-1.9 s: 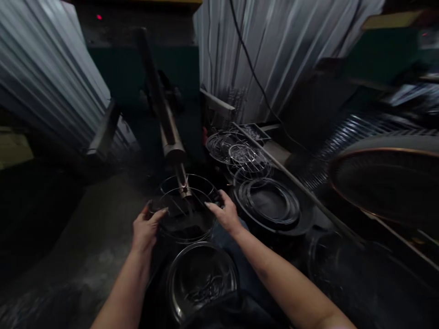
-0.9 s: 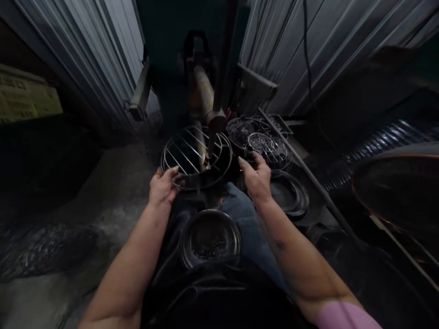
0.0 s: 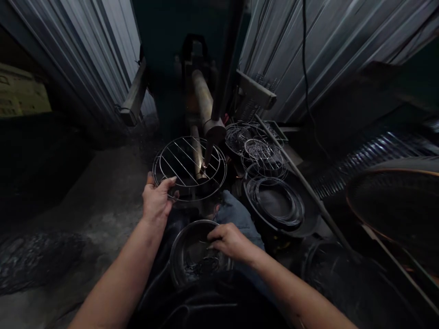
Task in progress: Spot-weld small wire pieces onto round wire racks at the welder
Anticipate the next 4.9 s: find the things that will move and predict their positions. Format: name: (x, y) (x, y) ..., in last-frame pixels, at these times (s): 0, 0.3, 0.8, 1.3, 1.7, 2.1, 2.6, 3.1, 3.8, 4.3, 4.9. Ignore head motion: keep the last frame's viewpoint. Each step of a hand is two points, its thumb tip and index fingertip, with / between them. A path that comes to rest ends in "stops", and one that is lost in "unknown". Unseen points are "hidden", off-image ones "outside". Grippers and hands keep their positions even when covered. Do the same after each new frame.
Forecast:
round wire rack: (190, 168) (192, 167) (187, 162) (191, 158) (192, 156) (192, 159) (194, 158) (192, 159) (190, 159) stops
small wire piece: (205, 243) (207, 191) (204, 181) (206, 177) (205, 172) (204, 173) hidden hidden hidden hidden hidden
left hand: (176, 178)/(161, 175) (178, 176)/(163, 173) (175, 172)/(160, 165) (176, 166)/(163, 158) (177, 161)/(164, 157) (178, 162)/(166, 158) (174, 162)/(162, 157) (173, 163)/(160, 161) stops
right hand: (212, 244)/(204, 247) (209, 192)/(205, 193) (204, 182)/(202, 183) (206, 180)/(206, 182) (205, 173)/(205, 175) (206, 171)/(205, 174) (202, 264)/(199, 264) (201, 267)/(197, 262) (208, 188)/(204, 186) (205, 184)/(203, 184) (204, 179)/(203, 180)

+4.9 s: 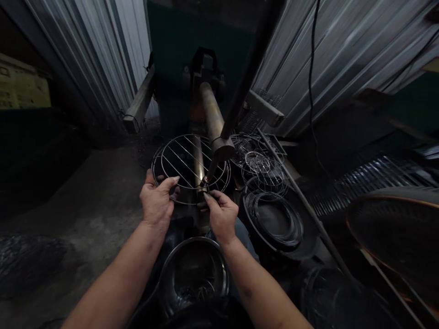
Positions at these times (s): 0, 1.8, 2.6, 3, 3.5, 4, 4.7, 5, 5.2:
left hand: (178, 177)/(163, 173) (168, 172)/(155, 169) (184, 177)/(167, 177) (187, 174)/(170, 173) (188, 174)/(170, 173) (185, 173)/(169, 170) (185, 172)/(171, 170) (178, 164)/(167, 161) (177, 172)/(164, 167)

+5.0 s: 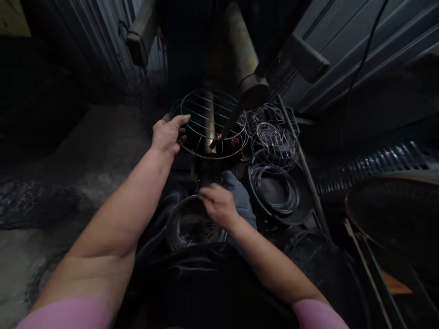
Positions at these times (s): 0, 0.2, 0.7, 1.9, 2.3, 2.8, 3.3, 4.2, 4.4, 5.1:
round wire rack: (209, 124) (203, 124) (199, 124) (198, 122) (206, 125) (206, 122) (205, 121) (204, 128) (200, 125) (206, 124)
small wire piece: hidden hidden hidden hidden hidden hidden hidden hidden (204, 153) (216, 155)
left hand: (188, 117)/(174, 114) (186, 125)/(171, 119) (183, 130)/(166, 119) (179, 121)/(164, 123) (188, 128)/(170, 129) (189, 127)/(173, 127) (187, 123)/(172, 123) (183, 120)/(166, 113) (184, 127)/(168, 124) (193, 131)/(175, 130)
right hand: (205, 197)/(198, 196) (202, 237)/(198, 237) (209, 211)/(205, 210) (245, 208)/(250, 211) (245, 201)/(244, 203) (220, 150)/(216, 149) (219, 149)/(217, 150) (228, 153)/(228, 145) (206, 157)/(204, 152) (217, 157)/(214, 156)

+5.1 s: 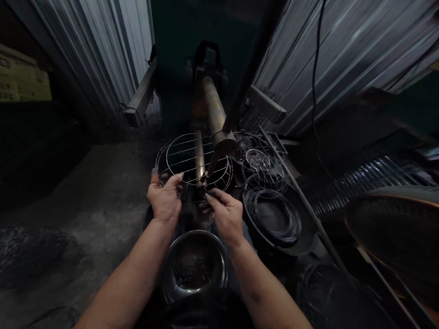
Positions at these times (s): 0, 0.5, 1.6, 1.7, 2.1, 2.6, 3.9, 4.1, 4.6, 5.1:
small wire piece: (205, 192) (204, 183) (205, 180) (206, 180) (206, 185) (207, 188) hidden hidden hidden hidden
left hand: (183, 173)/(167, 172) (181, 166)/(168, 167) (186, 167)/(171, 167) (186, 166)/(171, 168) (187, 166)/(172, 166) (186, 164)/(172, 164) (185, 176)/(171, 175) (183, 176)/(169, 176) (182, 173)/(167, 174) (182, 170)/(169, 171)
right hand: (206, 194)/(204, 193) (205, 185)/(203, 185) (206, 183)/(206, 183) (207, 181)/(206, 181) (207, 189)/(207, 186) (211, 193)/(209, 186) (212, 256)/(209, 255) (210, 272)/(203, 273) (207, 186)/(204, 185) (206, 186)/(205, 189)

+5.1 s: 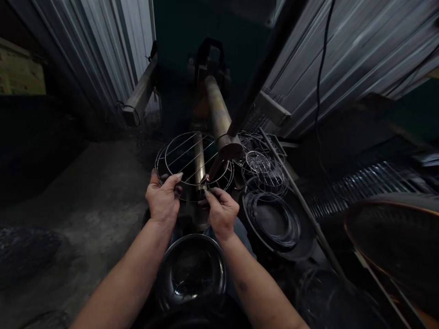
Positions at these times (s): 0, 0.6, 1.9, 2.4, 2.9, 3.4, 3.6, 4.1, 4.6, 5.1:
round wire rack: (194, 164) (195, 165) (190, 169) (189, 170) (188, 170) (186, 170) (184, 168) (192, 166) stops
small wire piece: hidden hidden hidden hidden hidden (197, 194) (191, 193) (203, 191) (205, 186) (206, 185)
left hand: (182, 173)/(168, 173) (184, 169)/(169, 170) (172, 169)/(159, 168) unknown
right hand: (207, 191)/(206, 193) (208, 187)/(206, 188) (193, 290)/(190, 288) (212, 273)/(214, 271) (268, 288)/(261, 290) (199, 198)/(195, 203) (193, 194)/(188, 195) (204, 195)/(203, 194) (208, 189)/(205, 187) (205, 186)/(201, 187)

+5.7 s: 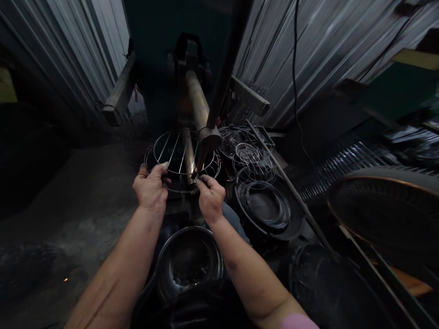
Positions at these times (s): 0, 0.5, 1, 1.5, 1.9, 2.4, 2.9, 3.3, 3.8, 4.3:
right hand: (196, 179)/(194, 179) (201, 182)/(199, 180) (244, 260)/(238, 265) (198, 186)/(192, 186) (198, 184)/(197, 185) (199, 180)/(197, 183) (199, 182)/(197, 182) (200, 186)/(198, 184) (199, 230)/(194, 228) (190, 283)/(186, 280)

